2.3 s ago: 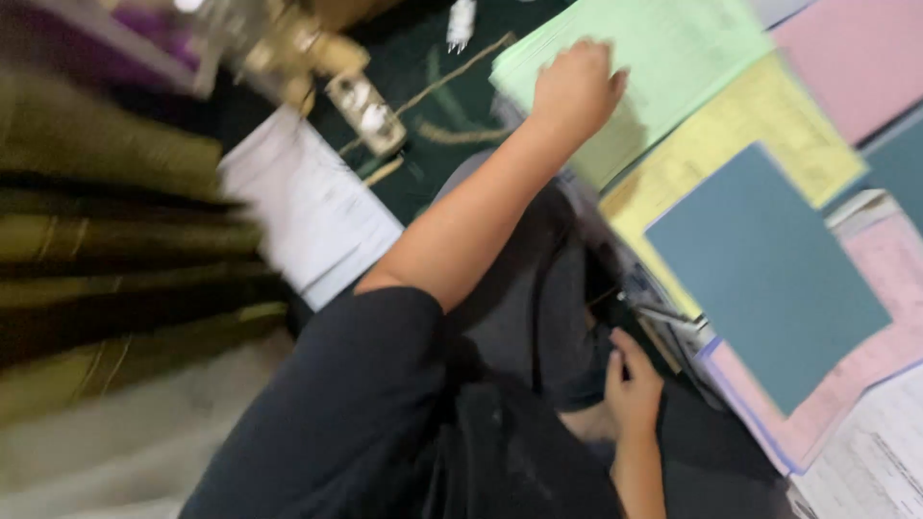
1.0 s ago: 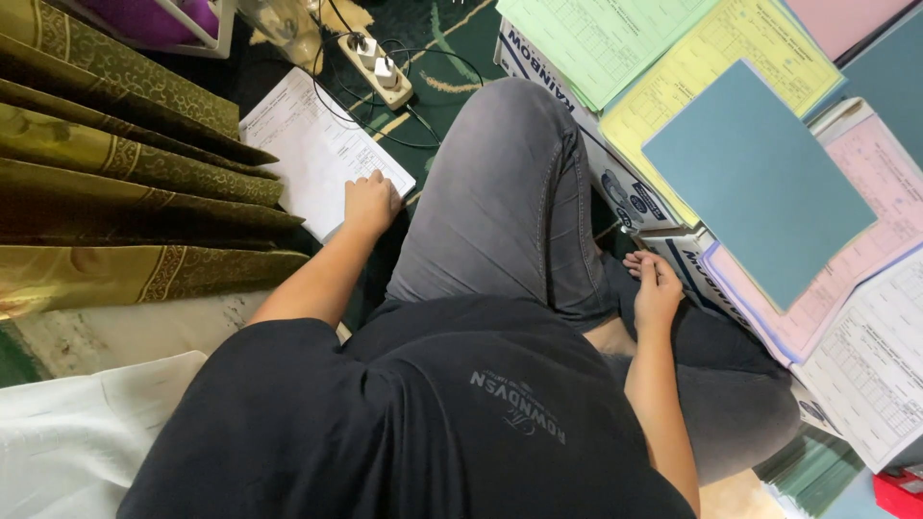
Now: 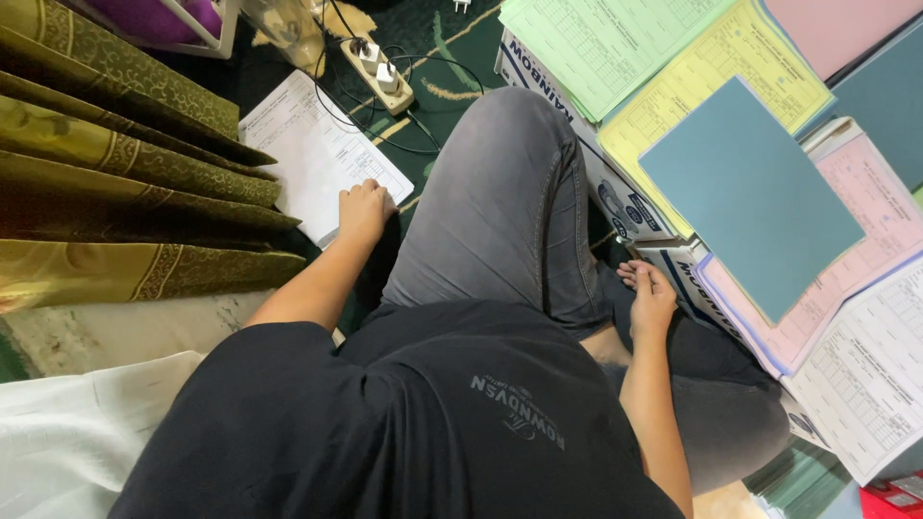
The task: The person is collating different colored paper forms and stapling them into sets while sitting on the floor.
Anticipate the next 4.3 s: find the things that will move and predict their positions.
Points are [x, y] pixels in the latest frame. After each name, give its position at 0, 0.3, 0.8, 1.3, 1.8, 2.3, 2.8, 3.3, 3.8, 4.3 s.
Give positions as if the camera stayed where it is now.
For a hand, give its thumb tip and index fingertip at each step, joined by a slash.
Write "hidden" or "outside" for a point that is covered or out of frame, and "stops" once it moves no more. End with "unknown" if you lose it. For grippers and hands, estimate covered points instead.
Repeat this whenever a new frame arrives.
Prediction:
blue-covered bundle of papers: [751, 198] [751, 198] [751, 198] [751, 198] [751, 198] [751, 198] [751, 198] [751, 198] [732, 290] [705, 266]
white printed form: [317, 156] [317, 151] [306, 157] [314, 174] [322, 149] [306, 140] [528, 68] [849, 373] [818, 413] [865, 441]
left hand: [389, 209]/[382, 195] [389, 204]/[382, 195] [366, 185]/[362, 185] [406, 157]/[398, 149] [399, 200]/[384, 181] [377, 188]/[375, 188] [598, 189]/[595, 190] [827, 473]/[860, 477] [774, 407]/[804, 401] [716, 284]/[732, 240]
right hand: [643, 268]/[631, 262] [638, 266]/[628, 260] [627, 263]/[618, 256] [622, 290]/[616, 281] [627, 274]/[620, 266] [619, 275]/[613, 266] [659, 319]/[658, 302] [853, 469]/[847, 465] [858, 518]/outside [882, 462]/[921, 466]

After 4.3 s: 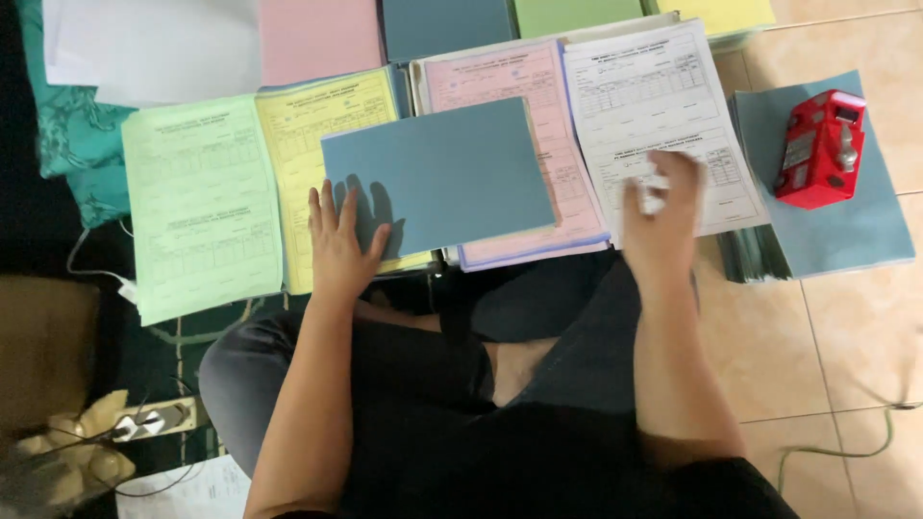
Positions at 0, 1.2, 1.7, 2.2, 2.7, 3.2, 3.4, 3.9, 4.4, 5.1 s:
blue-covered bundle of papers: [437, 176] [442, 183] [439, 185] [447, 190] [428, 179] [410, 205] [452, 200] [780, 111] [665, 135] [509, 125]
white printed form: [660, 127] [660, 127] [660, 127] [660, 127] [660, 127] [660, 127] [660, 127] [660, 127] [660, 223] hidden
pink printed form: [541, 123] [541, 123] [541, 123] [541, 123] [541, 123] [541, 123] [541, 123] [541, 123] [541, 123] [513, 226]
left hand: [390, 226]/[355, 191] [391, 234]/[362, 199] [390, 233]/[360, 197] [376, 227]/[345, 199] [428, 243]/[430, 215] [359, 221]/[376, 197] [388, 183]/[402, 171] [654, 263]/[640, 218] [661, 205]/[656, 210] [483, 265]/[477, 240]
right hand: [631, 184]/[650, 154] [535, 163]/[542, 156] [517, 151]/[537, 152] [528, 183]/[556, 151] [468, 212]/[474, 194] [526, 231]/[522, 158] [551, 212]/[558, 172] [821, 117]/[836, 87] [679, 234]/[684, 198] [546, 184]/[522, 172]

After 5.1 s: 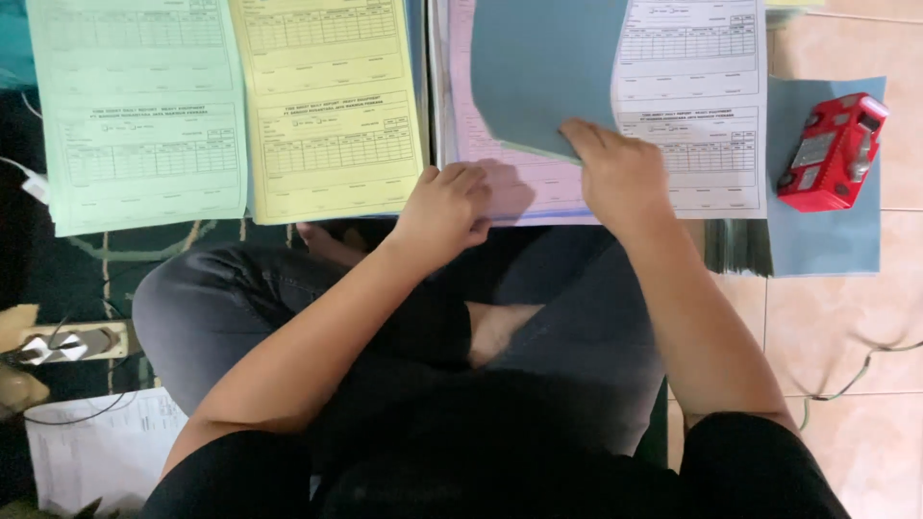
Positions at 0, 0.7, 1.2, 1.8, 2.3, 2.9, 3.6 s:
blue-covered bundle of papers: [548, 65] [534, 86] [536, 14] [329, 89] [106, 16] [150, 98] [205, 60]
pink printed form: [519, 185] [477, 209] [498, 67] hidden hidden hidden hidden
yellow printed form: [332, 94] [332, 94] [332, 94] [367, 197] [201, 5] hidden hidden
green printed form: [137, 108] [137, 108] [137, 108] [137, 108] [137, 108] [166, 198] [163, 86]
left hand: [487, 223]/[486, 193] [488, 184]/[482, 194] [325, 227]/[307, 185] [311, 201]/[303, 221] [159, 219]/[132, 182] [161, 235]/[150, 213] [135, 209]/[105, 171]
right hand: [586, 145]/[561, 124] [551, 199]/[547, 175] [591, 108]/[600, 72] [344, 224]/[362, 186] [161, 57]/[146, 34] [196, 190]/[202, 186] [228, 139]/[257, 155]

